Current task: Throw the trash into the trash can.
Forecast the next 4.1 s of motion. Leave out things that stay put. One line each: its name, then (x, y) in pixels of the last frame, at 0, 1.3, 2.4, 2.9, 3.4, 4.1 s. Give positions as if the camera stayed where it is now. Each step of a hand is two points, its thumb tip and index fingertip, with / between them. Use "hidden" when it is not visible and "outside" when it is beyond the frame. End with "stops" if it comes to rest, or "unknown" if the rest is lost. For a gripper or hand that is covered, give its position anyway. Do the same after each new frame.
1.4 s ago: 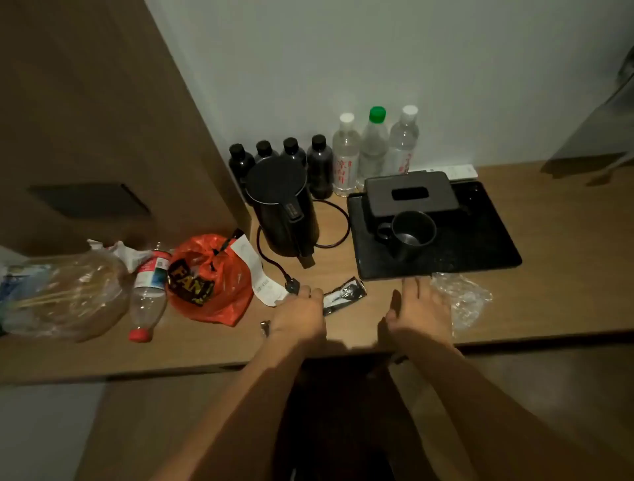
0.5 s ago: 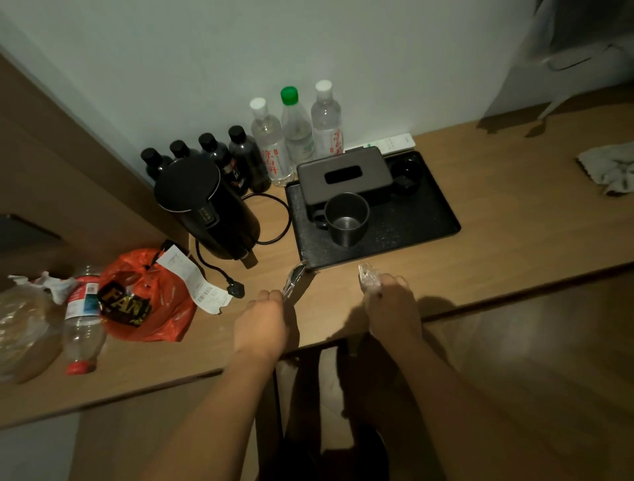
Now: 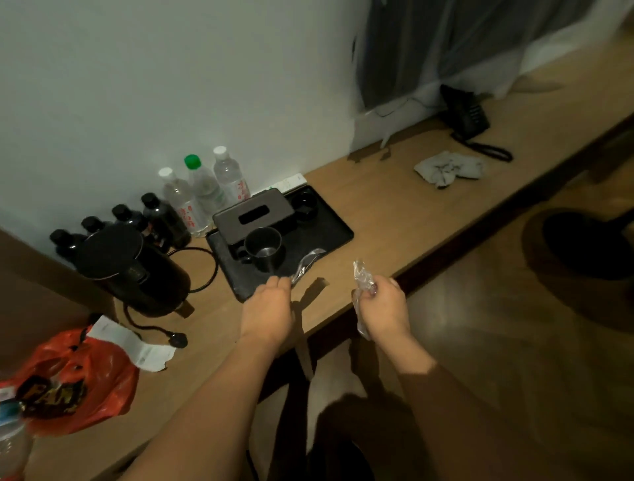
black and silver wrapper: (307, 264) outside outside outside outside outside
clear crumpled plastic wrap: (363, 293) outside outside outside outside outside
left hand: (287, 300)/(291, 279) (626, 267)/(630, 260) outside outside outside outside
right hand: (366, 286)/(361, 284) outside outside outside outside outside

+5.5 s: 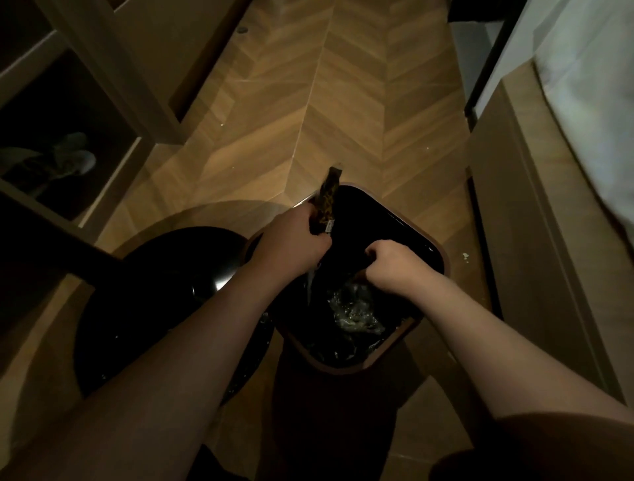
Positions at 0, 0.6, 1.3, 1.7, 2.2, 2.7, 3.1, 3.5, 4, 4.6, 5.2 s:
left hand: (328, 233)/(323, 226) (327, 266)/(319, 266) (344, 62)/(322, 78) unknown
right hand: (363, 270)/(357, 261) (367, 265)/(361, 254) (541, 1)/outside unknown

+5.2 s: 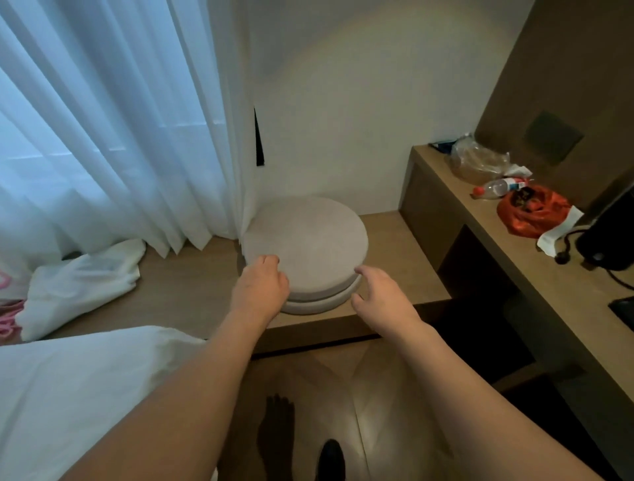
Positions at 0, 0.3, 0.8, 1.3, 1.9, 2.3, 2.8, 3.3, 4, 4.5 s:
plastic bottle with red cap: (498, 188) (498, 188) (498, 188) (498, 188) (498, 188) (506, 184) (519, 151) (571, 141) outside outside
orange plastic bag with receipt: (533, 210) (533, 210) (533, 210) (533, 210) (533, 210) (536, 205) (539, 200) (546, 204) outside outside
left hand: (280, 269)/(277, 263) (314, 212)/(311, 209) (410, 179)/(410, 179) (501, 194)/(502, 195) (490, 179)/(487, 181) (487, 195)/(479, 190) (512, 145)/(507, 146) (583, 141)/(581, 139) outside outside
right hand: (353, 292)/(355, 262) (373, 231)/(379, 210) (449, 209)/(468, 197) (538, 228)/(562, 223) (542, 207)/(538, 210) (537, 218)/(534, 226) (552, 212)/(547, 216) (575, 219)/(568, 220) outside outside

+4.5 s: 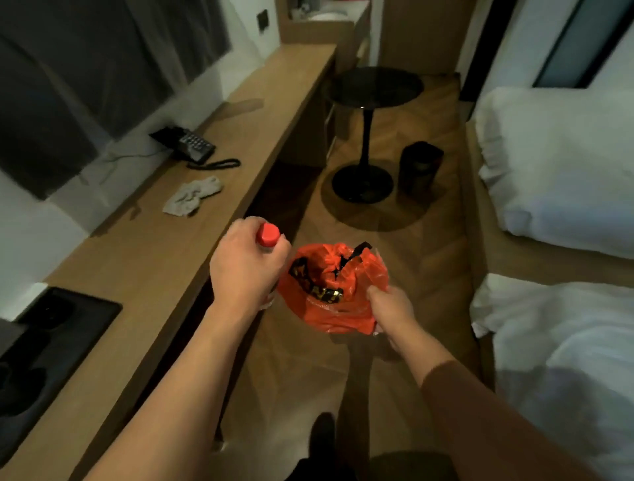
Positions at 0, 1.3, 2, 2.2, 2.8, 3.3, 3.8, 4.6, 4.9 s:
plastic bottle with red cap: (267, 256) (421, 86) (439, 60) (447, 53) (446, 83) (428, 140) (416, 151) (412, 158) (416, 159)
orange plastic bag with receipt: (335, 288) (452, 104) (463, 77) (468, 71) (466, 90) (447, 132) (441, 139) (436, 141) (433, 142)
left hand: (284, 233)/(272, 229) (425, 76)/(420, 75) (442, 53)/(437, 53) (450, 47)/(444, 47) (448, 81)/(445, 79) (428, 136)/(426, 135) (418, 146)/(415, 144) (413, 155)/(408, 155) (410, 148)/(409, 148)
right hand: (366, 287)/(361, 293) (468, 112)/(464, 116) (473, 81)/(470, 84) (479, 75)/(476, 78) (471, 94)/(470, 96) (451, 139)/(449, 141) (448, 142)/(446, 146) stops

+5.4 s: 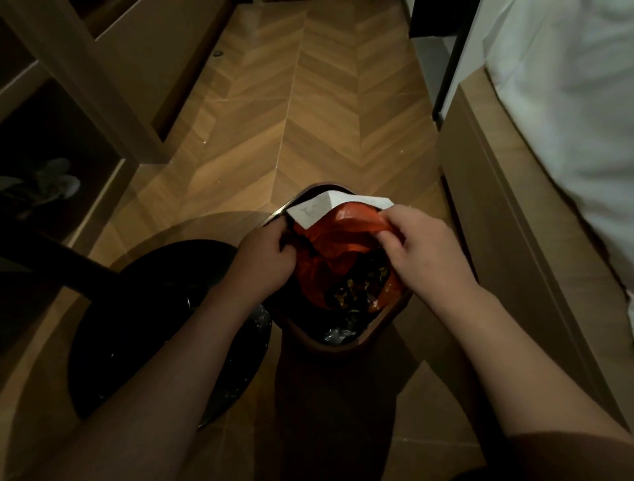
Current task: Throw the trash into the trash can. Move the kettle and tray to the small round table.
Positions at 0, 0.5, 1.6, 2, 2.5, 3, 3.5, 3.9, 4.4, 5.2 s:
orange plastic bag with receipt: (344, 260) (333, 294) (333, 294) (333, 294) hidden hidden hidden hidden hidden hidden
right hand: (376, 226)/(377, 226) (359, 257)/(356, 230) unknown

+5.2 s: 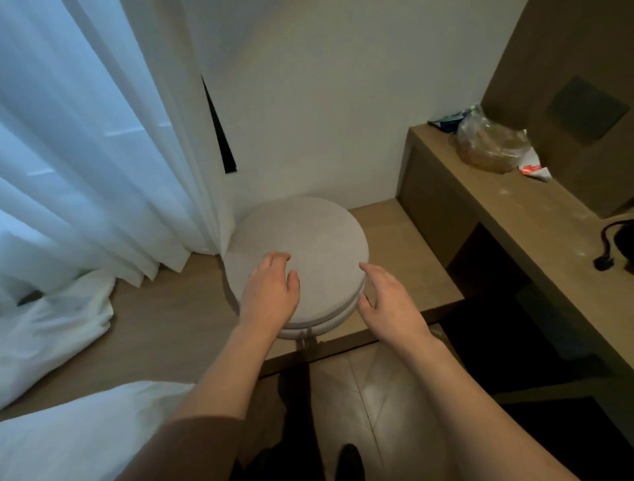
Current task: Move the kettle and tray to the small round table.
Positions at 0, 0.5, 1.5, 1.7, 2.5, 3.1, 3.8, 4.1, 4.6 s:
blue snack packet: (451, 121) (451, 121) (451, 121) (468, 113) (465, 103) (497, 109) outside outside hidden
clear bag with bowl and chopsticks: (491, 145) (491, 145) (491, 145) (491, 141) (482, 148) (509, 159) (602, 283) outside outside
left hand: (293, 269)/(287, 254) (388, 192)/(389, 183) (455, 116)/(455, 111) (449, 123)/(451, 117) (452, 107)/(449, 108) (483, 112)/(479, 116) outside outside unknown
right hand: (358, 294)/(361, 261) (439, 217)/(456, 194) (506, 141)/(517, 136) (512, 144)/(528, 151) (497, 156)/(499, 156) (537, 164)/(543, 160) outside outside unknown

